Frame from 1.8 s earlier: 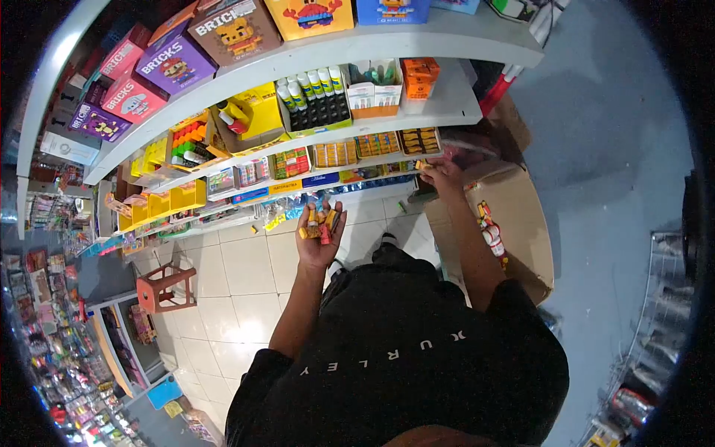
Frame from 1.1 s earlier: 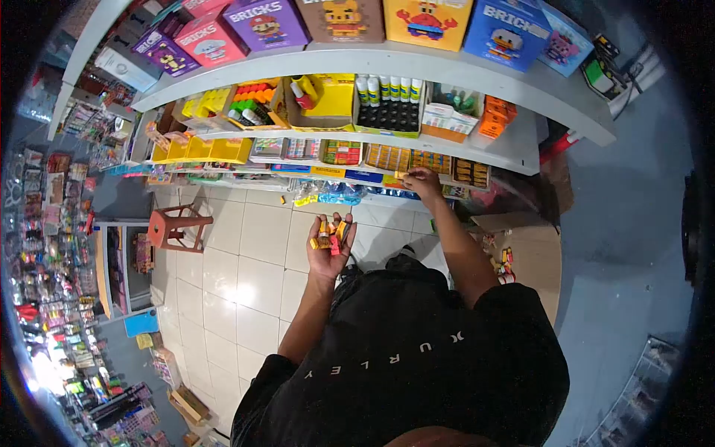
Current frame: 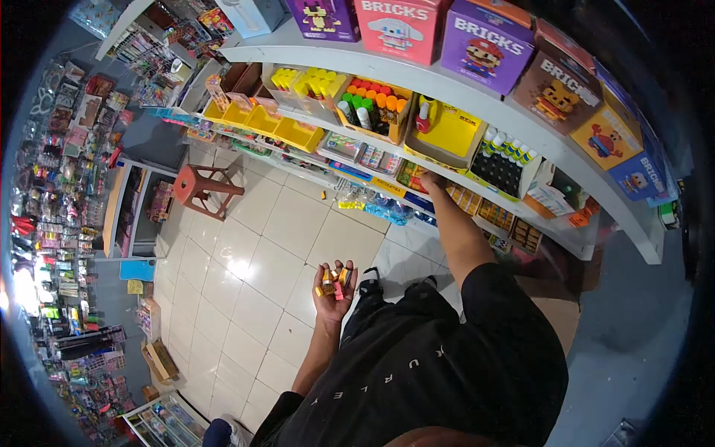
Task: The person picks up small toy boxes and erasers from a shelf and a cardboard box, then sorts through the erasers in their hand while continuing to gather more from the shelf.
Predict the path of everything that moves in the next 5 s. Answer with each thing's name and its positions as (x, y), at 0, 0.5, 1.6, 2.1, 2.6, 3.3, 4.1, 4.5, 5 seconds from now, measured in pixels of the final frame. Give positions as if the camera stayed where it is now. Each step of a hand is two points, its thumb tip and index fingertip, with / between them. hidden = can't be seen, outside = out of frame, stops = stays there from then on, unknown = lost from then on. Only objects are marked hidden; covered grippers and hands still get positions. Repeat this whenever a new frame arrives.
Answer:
handful of assorted erasers: (333, 283) (329, 257) (425, 255) (432, 264) (428, 276) (453, 260) (431, 243) (352, 227) (293, 227)
yellow and black eraser: (343, 275) (343, 251) (457, 270) (533, 244) hidden hidden hidden hidden hidden
pink-red eraser: (338, 292) (335, 268) (427, 266) (437, 274) (434, 285) (456, 270) (444, 268) (428, 205) hidden
yellow eraser: hidden hidden hidden hidden hidden (440, 260) (423, 257) (348, 241) (291, 241)
left hand: (321, 267)/(326, 268) (320, 242)/(325, 242) (426, 233)/(435, 242) (432, 242)/(443, 248) (425, 254)/(436, 260) (452, 237)/(460, 244) (428, 221)/(435, 227) (343, 211)/(348, 213) (285, 213)/(289, 214)
right hand: (422, 169)/(428, 165) (411, 177)/(415, 175) (463, 278)/(465, 263) (532, 242)/(535, 240) (526, 220)/(524, 216) (520, 249)/(521, 248) (438, 274)/(446, 263) (422, 210)/(427, 211) (410, 162)/(418, 153)

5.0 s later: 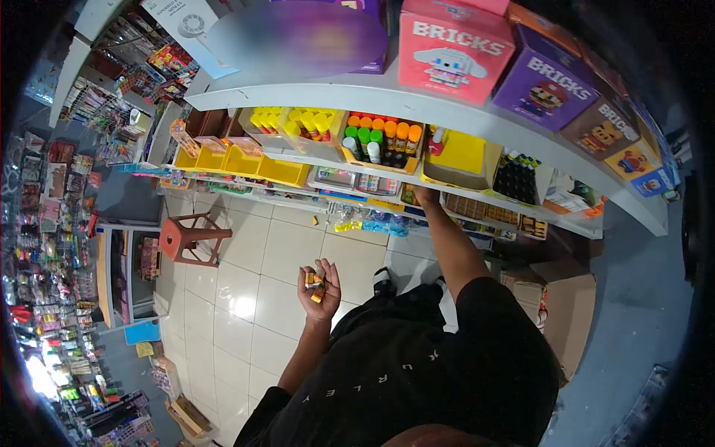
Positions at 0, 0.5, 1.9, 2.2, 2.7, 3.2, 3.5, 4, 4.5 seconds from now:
handful of assorted erasers: (314, 283) (319, 266) (319, 268) (313, 270) (307, 278) (308, 273) (307, 276) (308, 278) (306, 283)
small grey eraser: hidden (328, 260) (376, 233) (379, 188) hidden hidden hidden hidden hidden
yellow eraser: (316, 297) (319, 281) (321, 280) (316, 284) (311, 291) (311, 286) (310, 289) (311, 291) (309, 295)
left hand: (301, 269)/(307, 270) (304, 253)/(310, 252) (308, 251)/(312, 251) (302, 256)/(306, 257) (296, 265)/(299, 265) (297, 259)/(300, 260) (296, 262)/(299, 263) (297, 265)/(300, 266) (295, 271)/(297, 271)
right hand: (410, 178)/(416, 166) (409, 180)/(418, 169) (379, 237)/(380, 235) (384, 193)/(383, 190) (388, 190)/(383, 189) (388, 190)/(381, 189) (390, 190)/(384, 188) (392, 189)/(384, 187) (395, 181)/(388, 177)

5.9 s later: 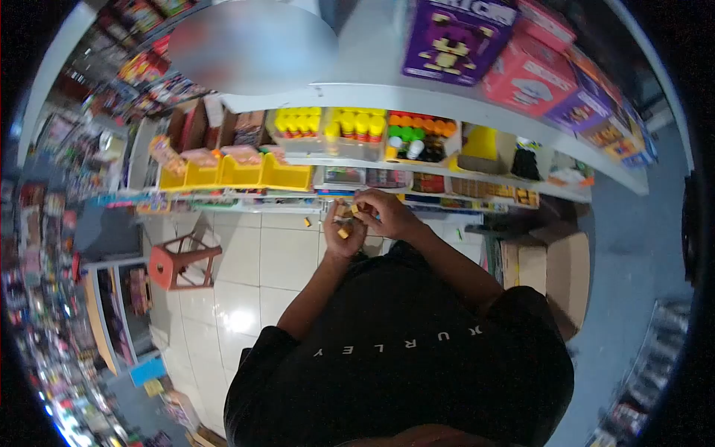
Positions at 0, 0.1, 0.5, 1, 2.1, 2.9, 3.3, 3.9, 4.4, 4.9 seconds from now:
handful of assorted erasers: (342, 217) (337, 219) (338, 214) (391, 224) (422, 246) (425, 246) (423, 246) (441, 212) (390, 210) (369, 209)
yellow and black eraser: (355, 209) (365, 207) (438, 215) (490, 217) hidden hidden hidden hidden hidden hidden
yellow eraser: (343, 232) (338, 235) (336, 228) (388, 238) (423, 260) (426, 261) (423, 261) (438, 229) (404, 229) (450, 214)
orange-yellow eraser: hidden hidden hidden hidden hidden hidden hidden (437, 206) (386, 206) (365, 207)
left hand: (339, 205)/(351, 200) (335, 205)/(346, 199) (330, 195)/(336, 196) (382, 204)/(392, 206) (410, 229)/(422, 231) (414, 231)/(427, 231) (412, 231)/(422, 233) (434, 195)/(444, 196) (384, 196)/(392, 200) (366, 197)/(371, 201)
right hand: (361, 216)/(357, 203) (370, 215)/(368, 202) (435, 215)/(435, 212) (486, 217)/(487, 216) (510, 176)/(513, 174) (511, 176)/(513, 175) (507, 177)/(509, 177) (464, 231)/(463, 221) (407, 233)/(409, 225) (455, 211)/(454, 206)

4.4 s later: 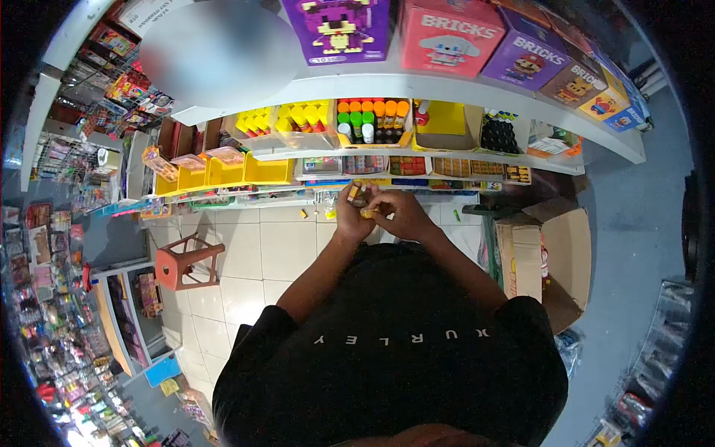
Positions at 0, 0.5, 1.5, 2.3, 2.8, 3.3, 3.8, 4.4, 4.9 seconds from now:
handful of assorted erasers: (357, 196) (337, 197) (404, 210) (347, 246) (321, 227) (316, 218) (311, 210) (326, 206) (334, 223)
yellow eraser: (368, 213) (430, 195) (496, 179) hidden hidden hidden hidden hidden hidden
orange-yellow eraser: (353, 192) (333, 194) (399, 209) (343, 247) (315, 228) (328, 201) (398, 178) hidden hidden
small yellow eraser: hidden hidden hidden hidden hidden hidden hidden (327, 202) (332, 220)
small white-green eraser: hidden hidden hidden hidden hidden hidden hidden (326, 210) (334, 227)
left hand: (351, 183)/(358, 186) (334, 185)/(338, 188) (395, 199)/(404, 203) (336, 238)/(343, 240) (311, 220)/(317, 221) (330, 186)/(344, 182) (309, 196)/(311, 197) (324, 192)/(327, 193) (328, 209)/(334, 208)
right hand: (371, 217)/(373, 209) (434, 192)/(434, 187) (501, 176)/(500, 175) (394, 150)/(399, 144) (396, 149)/(403, 145) (331, 205)/(329, 195) (398, 177)/(398, 175) (451, 172)/(454, 173) (451, 150)/(457, 148)

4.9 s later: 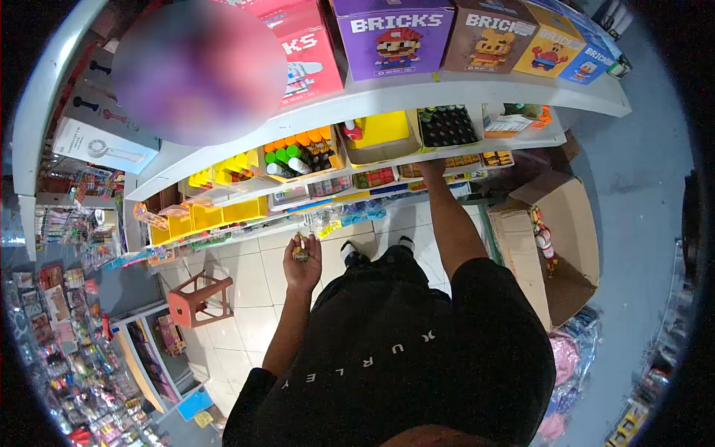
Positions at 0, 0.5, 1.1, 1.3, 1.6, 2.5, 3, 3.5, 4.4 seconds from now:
handful of assorted erasers: (299, 253) (331, 222) hidden hidden hidden hidden hidden hidden hidden
small yellow eraser: (297, 250) (329, 218) (404, 190) hidden hidden hidden hidden hidden hidden
small white-green eraser: (301, 257) (332, 226) (334, 238) (334, 240) (341, 243) (341, 222) (352, 195) hidden hidden
left hand: (292, 241)/(297, 239) (322, 208)/(339, 198) (333, 222)/(342, 214) (331, 225)/(340, 216) (336, 227)/(344, 219) (320, 203)/(353, 198) (305, 220)/(331, 216) (271, 253)/(293, 245) (259, 261)/(279, 255)
right hand: (417, 150)/(424, 146) (354, 215)/(356, 205) (406, 192)/(407, 186) (456, 167)/(457, 164) (452, 143)/(459, 140) (344, 228)/(342, 217) (351, 201)/(349, 196) (339, 171)/(338, 162) (336, 167)/(340, 163)

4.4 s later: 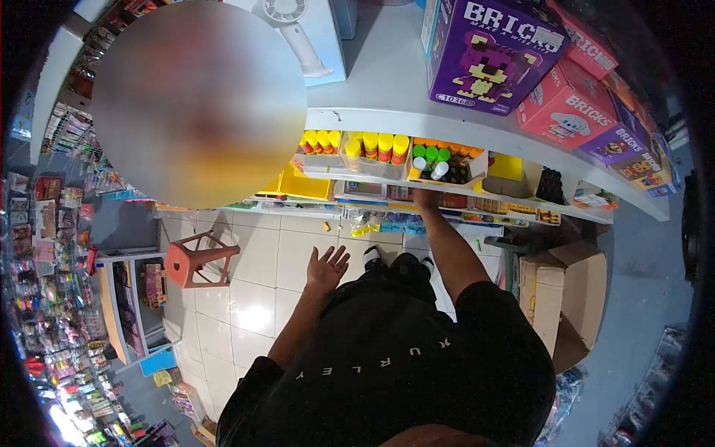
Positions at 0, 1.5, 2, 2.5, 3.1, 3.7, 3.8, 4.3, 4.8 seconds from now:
handful of small mixed erasers: hidden hidden (558, 279) (558, 279) (558, 264) (559, 265) (560, 267) (567, 271) (579, 279)
left hand: (315, 247)/(335, 246) (423, 230)/(431, 236) (511, 257)/(509, 264) (483, 279)/(477, 279) (475, 294)/(463, 296) (471, 297)/(460, 298) (477, 295)/(466, 296) (493, 289)/(488, 286) (577, 263)/(574, 263)
right hand: (416, 176)/(420, 173) (465, 292)/(466, 287) (576, 318)/(578, 316) (541, 290)/(550, 287) (551, 259)/(562, 260) (552, 259)/(558, 256) (554, 262)/(558, 259) (545, 282)/(549, 280) (582, 284)/(585, 276)

